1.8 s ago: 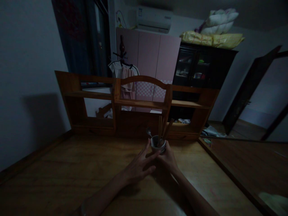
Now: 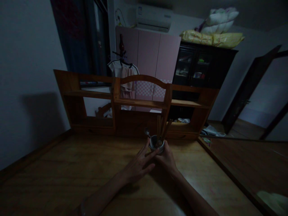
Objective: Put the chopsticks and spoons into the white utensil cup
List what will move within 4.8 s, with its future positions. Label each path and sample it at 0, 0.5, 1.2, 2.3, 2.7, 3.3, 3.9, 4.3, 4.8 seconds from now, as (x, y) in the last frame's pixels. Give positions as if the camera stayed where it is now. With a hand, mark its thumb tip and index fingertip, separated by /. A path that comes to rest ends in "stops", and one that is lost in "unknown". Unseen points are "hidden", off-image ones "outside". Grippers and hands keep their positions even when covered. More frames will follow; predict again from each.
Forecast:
white utensil cup: (157, 145) (157, 145) (157, 145) (156, 148) (153, 149) (152, 150) (150, 151) (151, 148) (154, 146)
bunch of chopsticks and spoons: (159, 130) (159, 130) (160, 130) (149, 133) (140, 139) (138, 140) (135, 144) (133, 147) (131, 149)
left hand: (154, 166)/(158, 150) (154, 165)/(158, 149) (154, 165)/(158, 149) (151, 151)/(145, 140) (149, 150)/(151, 145) unknown
right hand: (155, 154)/(158, 141) (155, 153)/(159, 141) (155, 153)/(159, 141) (153, 155)/(158, 140) (152, 156)/(154, 141) (152, 155)/(154, 141) (150, 158)/(152, 142) (155, 155)/(153, 140) (159, 150)/(151, 141)

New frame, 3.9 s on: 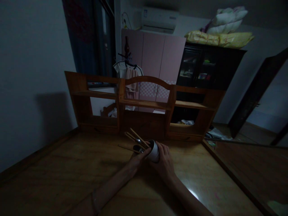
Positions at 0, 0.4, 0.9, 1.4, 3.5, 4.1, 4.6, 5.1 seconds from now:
white utensil cup: (153, 152) (154, 148) (158, 146) (161, 145) (168, 142) (167, 143) (167, 143) (161, 147)
bunch of chopsticks and spoons: (139, 143) (136, 146) (134, 148) (134, 148) hidden hidden hidden (73, 166)
left hand: (149, 148)/(149, 143) (146, 145)/(147, 140) (144, 146)/(146, 145) (143, 144)/(145, 144) unknown
right hand: (153, 159)/(156, 143) (158, 156)/(157, 141) (162, 151)/(154, 141) (165, 149)/(158, 140) (171, 148)/(171, 135) (170, 149)/(170, 136) (170, 149)/(170, 136) (161, 154)/(166, 139)

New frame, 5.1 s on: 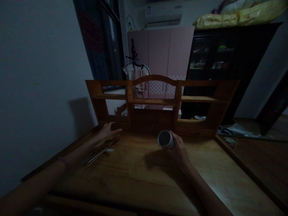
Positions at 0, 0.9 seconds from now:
white utensil cup: (166, 140) (135, 125)
right hand: (167, 146)/(171, 132) (163, 150)/(165, 137)

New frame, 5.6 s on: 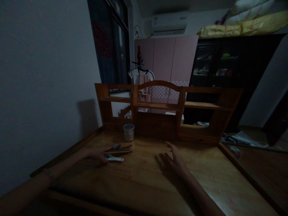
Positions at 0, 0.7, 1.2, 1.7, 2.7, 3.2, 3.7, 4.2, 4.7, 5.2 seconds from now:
white utensil cup: (129, 133) (129, 133) (129, 133) (129, 133) (129, 133) (129, 132) (131, 129) (162, 155) (188, 140) (182, 146)
bunch of chopsticks and spoons: (113, 154) (159, 154) (155, 148) (152, 148) (156, 151) stops
left hand: (106, 161)/(116, 148) (157, 165)/(163, 152) (159, 160)/(159, 148) (160, 157)/(158, 148) (150, 143)/(149, 145) (134, 131)/(119, 126) (136, 132)/(128, 126) (158, 154)/(160, 142) (154, 144)/(152, 133) (155, 149)/(154, 149)
right hand: (167, 154)/(167, 143) (178, 145)/(171, 148) (175, 143)/(166, 147) (171, 146)/(168, 154) (174, 147)/(174, 148) (179, 145)/(177, 147) (178, 145)/(177, 146) (160, 161)/(163, 143) (179, 144)/(188, 137) (178, 149)/(185, 143)

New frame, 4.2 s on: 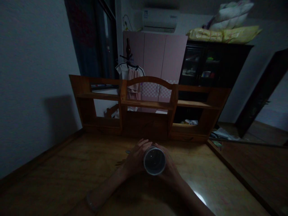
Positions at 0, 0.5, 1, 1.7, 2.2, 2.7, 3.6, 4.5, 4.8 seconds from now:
white utensil cup: (155, 161) (182, 141) (175, 147) stops
pair of wooden chopsticks: hidden hidden hidden hidden hidden hidden (143, 132) (159, 151) (160, 150)
left hand: (151, 159)/(152, 146) (145, 147)/(143, 135) (147, 153)/(146, 153) (150, 166)/(145, 160) (148, 162)/(145, 160) (146, 160)/(144, 158) (139, 142)/(141, 140) (159, 163)/(163, 164) (159, 166)/(162, 171)
right hand: (153, 168)/(156, 147) (173, 146)/(182, 138) (171, 150)/(178, 144) (171, 149)/(184, 139) (182, 149)/(183, 143) (163, 158)/(159, 155) (163, 155)/(162, 157) (161, 161)/(156, 157) (160, 157)/(158, 162)

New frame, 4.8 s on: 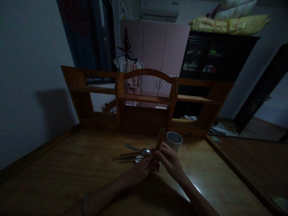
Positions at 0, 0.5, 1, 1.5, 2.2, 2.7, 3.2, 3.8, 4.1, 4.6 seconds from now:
pair of wooden chopsticks: (158, 145) (157, 144) (156, 144) (157, 144) (155, 149) (189, 96) (173, 128) (171, 130) stops
left hand: (157, 161)/(160, 166) (157, 160)/(160, 167) (157, 160)/(159, 166) (157, 161)/(159, 166) (156, 160)/(157, 167) (149, 153)/(155, 154) (147, 150)/(153, 151) (148, 150)/(154, 152) (149, 151)/(154, 152) (149, 150)/(150, 148)
right hand: (157, 152)/(156, 157) (156, 152)/(154, 155) (155, 152)/(154, 158) (155, 152)/(155, 158) (155, 143)/(154, 141) (199, 87)/(190, 90) (173, 121)/(176, 124) (171, 123)/(173, 126) (170, 123)/(172, 126) (178, 117)/(178, 118)

